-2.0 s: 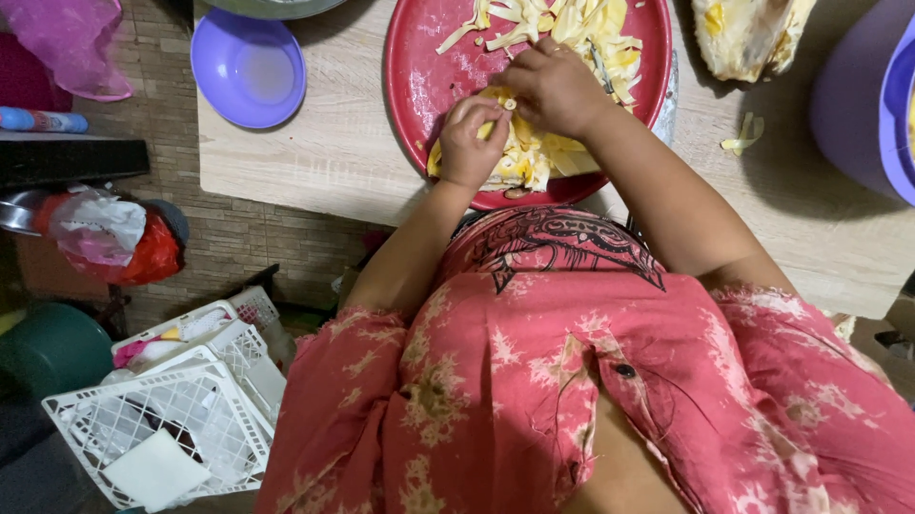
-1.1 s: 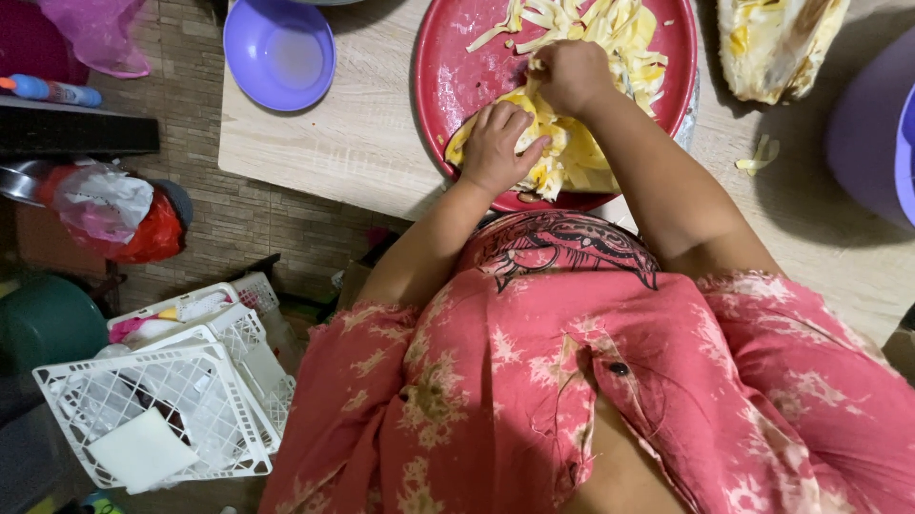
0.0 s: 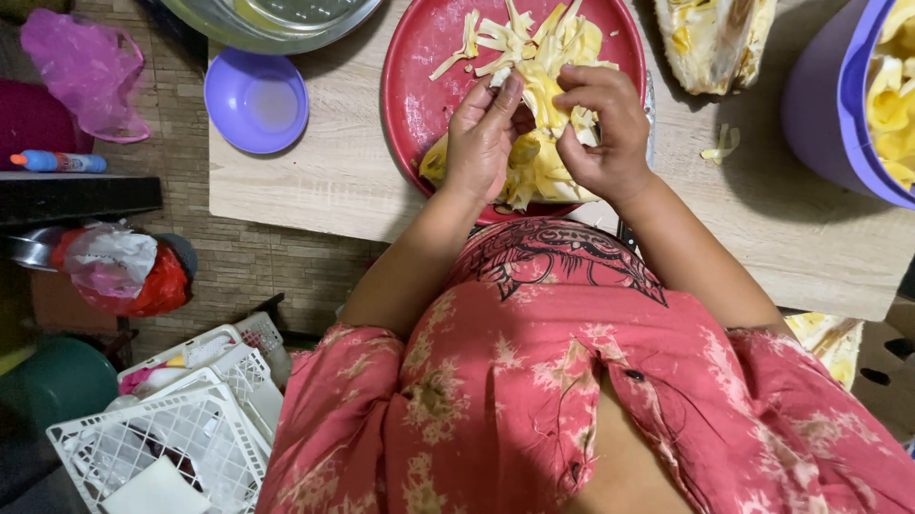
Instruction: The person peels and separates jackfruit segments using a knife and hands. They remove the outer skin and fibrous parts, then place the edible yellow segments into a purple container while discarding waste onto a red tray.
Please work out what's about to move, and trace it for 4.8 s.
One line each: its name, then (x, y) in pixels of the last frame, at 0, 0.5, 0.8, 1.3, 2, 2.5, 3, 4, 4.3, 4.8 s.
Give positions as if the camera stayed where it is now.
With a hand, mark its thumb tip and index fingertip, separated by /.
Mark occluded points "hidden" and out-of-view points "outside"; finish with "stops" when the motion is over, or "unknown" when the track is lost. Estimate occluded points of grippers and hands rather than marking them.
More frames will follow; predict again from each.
fibrous jackfruit scrap: (538, 91) (546, 91) (515, 57) hidden hidden hidden hidden hidden hidden hidden
left hand: (515, 87)/(518, 69) (550, 110)/(535, 76) (527, 81)/(514, 53) (524, 144)/(507, 116) (507, 106)/(510, 107) (493, 107)/(494, 104) (503, 127)/(500, 126) (513, 122)/(511, 104) (514, 118)/(523, 92) (498, 114)/(504, 97)
right hand: (565, 116)/(563, 105) (565, 120)/(584, 96) (576, 89)/(576, 78) (530, 128)/(522, 99) (527, 105)/(520, 86) (522, 116)/(521, 105) (511, 124)/(533, 89) (523, 123)/(532, 89) (518, 121)/(531, 88) (516, 121)/(523, 96)

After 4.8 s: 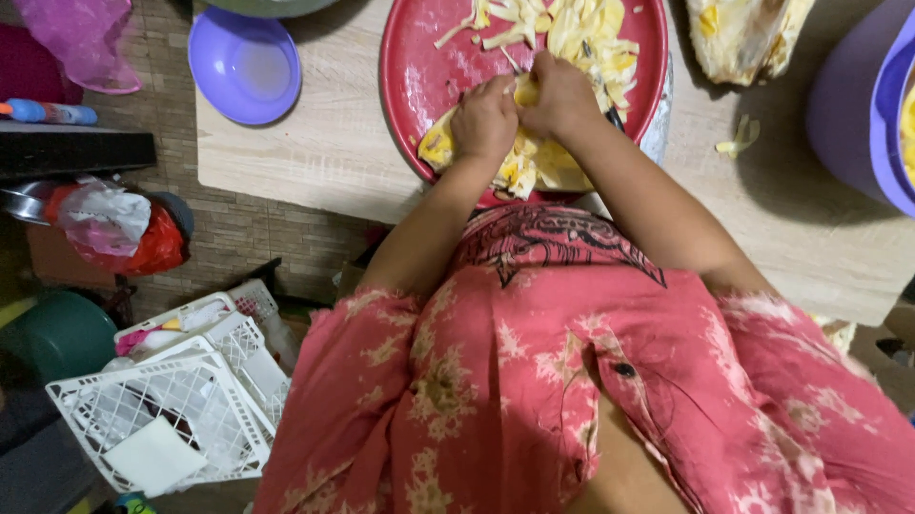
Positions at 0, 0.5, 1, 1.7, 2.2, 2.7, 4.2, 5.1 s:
jackfruit wedge with rind: (515, 143) (518, 145) (523, 140) (559, 207) stops
yellow jackfruit pod: (528, 93) (539, 117) (587, 150) (577, 132) (583, 142) (537, 102) (568, 127) (484, 70)
left hand: (504, 98)/(511, 79) (499, 94)/(510, 77) (497, 88)/(511, 80) (571, 139)/(569, 79) (577, 147)/(582, 95) (496, 69)/(532, 37) (555, 144)/(583, 63) (468, 62)/(482, 19)
right hand: (522, 106)/(532, 79) (528, 128)/(539, 107) (572, 157)/(583, 126) (587, 131)/(592, 106) (639, 77)/(629, 81) (667, 45)/(657, 37) (589, 90)/(589, 98) (572, 65)/(580, 29)

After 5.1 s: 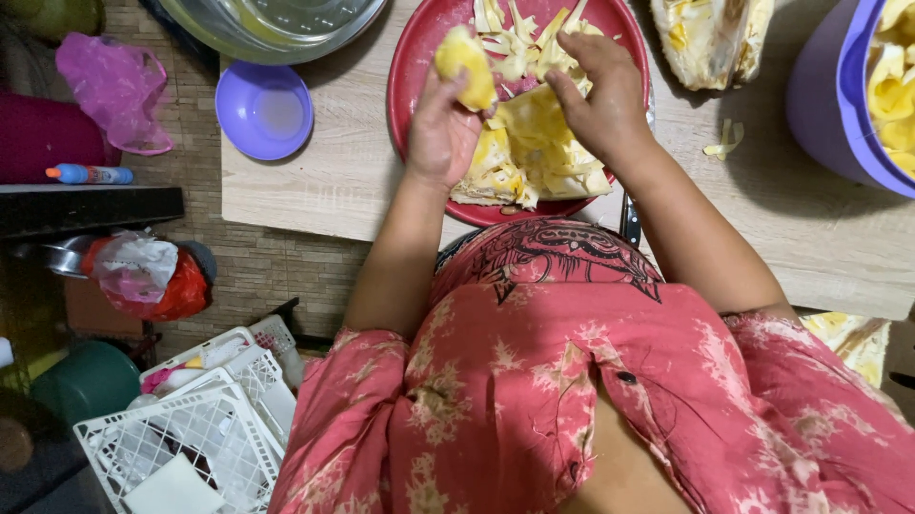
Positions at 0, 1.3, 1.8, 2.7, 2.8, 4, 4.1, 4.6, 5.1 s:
yellow jackfruit pod: (466, 69) (515, 90) (479, 77) (495, 85) (504, 89) (498, 104) (500, 106) (505, 120) (502, 124)
left hand: (456, 72)/(467, 37) (540, 108)/(517, 62) (458, 69)/(443, 39) (525, 91)/(505, 63) (524, 91)/(514, 77) (525, 103)/(518, 81) (524, 109)/(519, 89) (537, 122)/(535, 111) (536, 126)/(529, 114)
right hand: (551, 69)/(554, 38) (552, 68)/(545, 84) (529, 82)/(536, 33) (542, 96)/(540, 51) (545, 92)/(554, 63) (532, 103)/(544, 90) (540, 97)/(547, 86) (559, 111)/(562, 100) (553, 116)/(552, 111)

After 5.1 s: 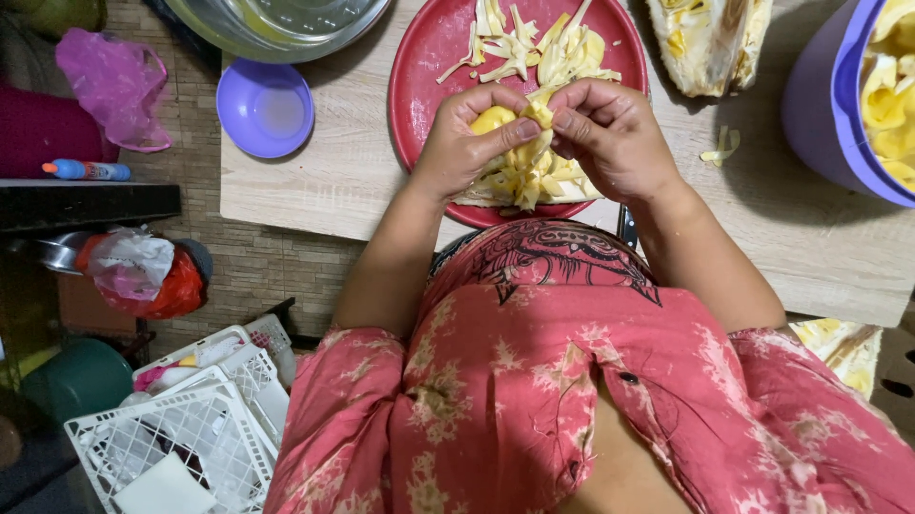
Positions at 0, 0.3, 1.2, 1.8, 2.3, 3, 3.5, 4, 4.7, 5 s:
jackfruit wedge with rind: (526, 168) (526, 168) (526, 168) (526, 168) (526, 168) (529, 149) (528, 152) (525, 153) stops
yellow jackfruit pod: (502, 123) (505, 129) (483, 125) (499, 112) (727, 56) hidden hidden hidden hidden hidden
left hand: (535, 125)/(529, 113) (541, 117)/(534, 97) (482, 83)/(487, 75) (495, 79)/(495, 72) (644, 78)/(654, 49) (556, 163)/(552, 133) (550, 160)/(556, 100) (553, 158)/(550, 115) stops
right hand: (553, 115)/(552, 111) (553, 101)/(553, 100) (624, 29)/(629, 34) (565, 56)/(578, 60) (692, 54)/(734, 37) (606, 145)/(593, 137) (582, 132)/(568, 111) (574, 149)/(564, 139) (577, 160)/(577, 165) (556, 146)/(564, 147)

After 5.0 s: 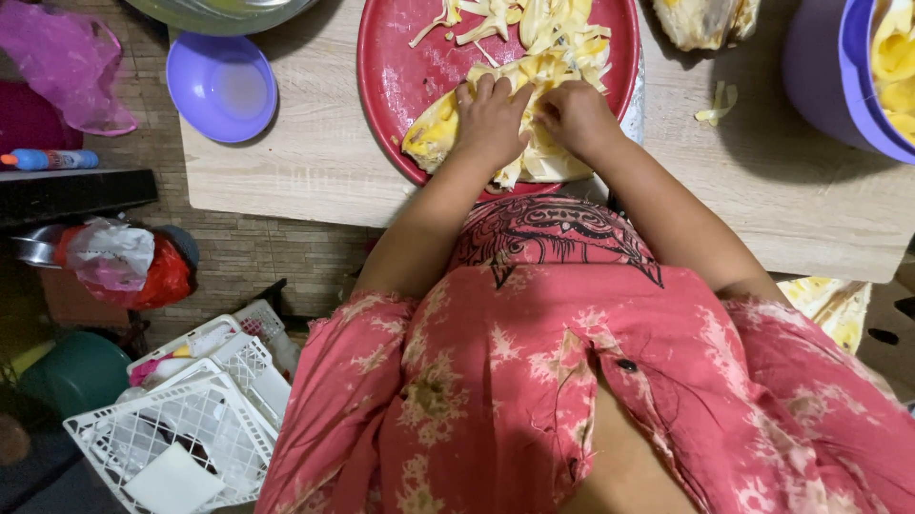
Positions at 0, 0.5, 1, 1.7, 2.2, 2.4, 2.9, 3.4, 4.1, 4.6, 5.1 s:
yellow jackfruit pod: hidden hidden hidden (498, 98) (496, 91) (507, 78) outside (500, 63) (480, 66) (481, 62) (512, 90)
small black-handled knife: (590, 99) (590, 99) (590, 99) (590, 99) (590, 99) (590, 99) (590, 99) (596, 93) (602, 87) (618, 61) (564, 60)
left hand: (532, 134)/(532, 81) (526, 131)/(530, 82) (502, 152)/(496, 102) (509, 155)/(501, 151) (507, 155)/(504, 138) (505, 154)/(496, 148) (524, 145)/(506, 135) (521, 77)/(490, 49) (510, 85)/(489, 45) (497, 77)/(479, 36) (527, 111)/(505, 62)
right hand: (541, 115)/(549, 115) (544, 103)/(549, 109) (541, 109)/(541, 109) (512, 106)/(503, 87) (498, 135)/(493, 102) (506, 103)/(501, 78) outside (564, 99)/(564, 78) (582, 106)/(599, 85) (627, 85)/(627, 43) (536, 81)/(546, 76)

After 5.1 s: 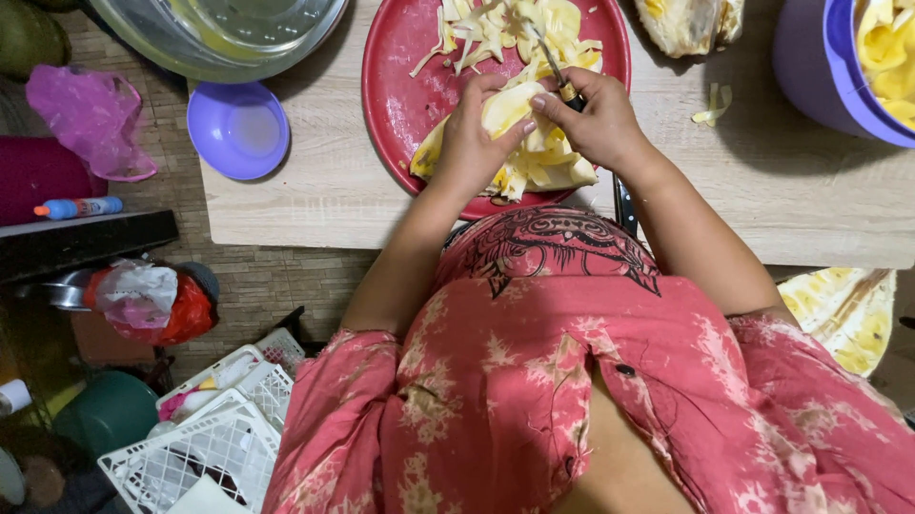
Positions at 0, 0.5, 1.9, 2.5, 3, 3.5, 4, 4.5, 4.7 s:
yellow jackfruit pod: (512, 109) (491, 144) (500, 129) (492, 104) (474, 88) (485, 106) (480, 95) (491, 94) (489, 91)
small black-handled knife: (559, 77) (590, 31) (550, 96) (557, 27) (519, 100) (511, 93) (520, 94) (560, 31) (592, 60)
left hand: (527, 127)/(503, 83) (508, 165)/(507, 124) (509, 150)/(509, 109) (511, 129)/(493, 76) (497, 98)/(463, 59) (507, 112)/(478, 73) (495, 102)/(465, 63) (497, 116)/(475, 60) (502, 114)/(482, 57)
right hand: (534, 98)/(543, 93) (563, 41)/(569, 42) (549, 117)/(538, 94) (567, 38)/(558, 31) (533, 116)/(522, 63) (523, 110)/(524, 84) (533, 117)/(515, 78) (567, 42)/outside (526, 98)/(551, 47)

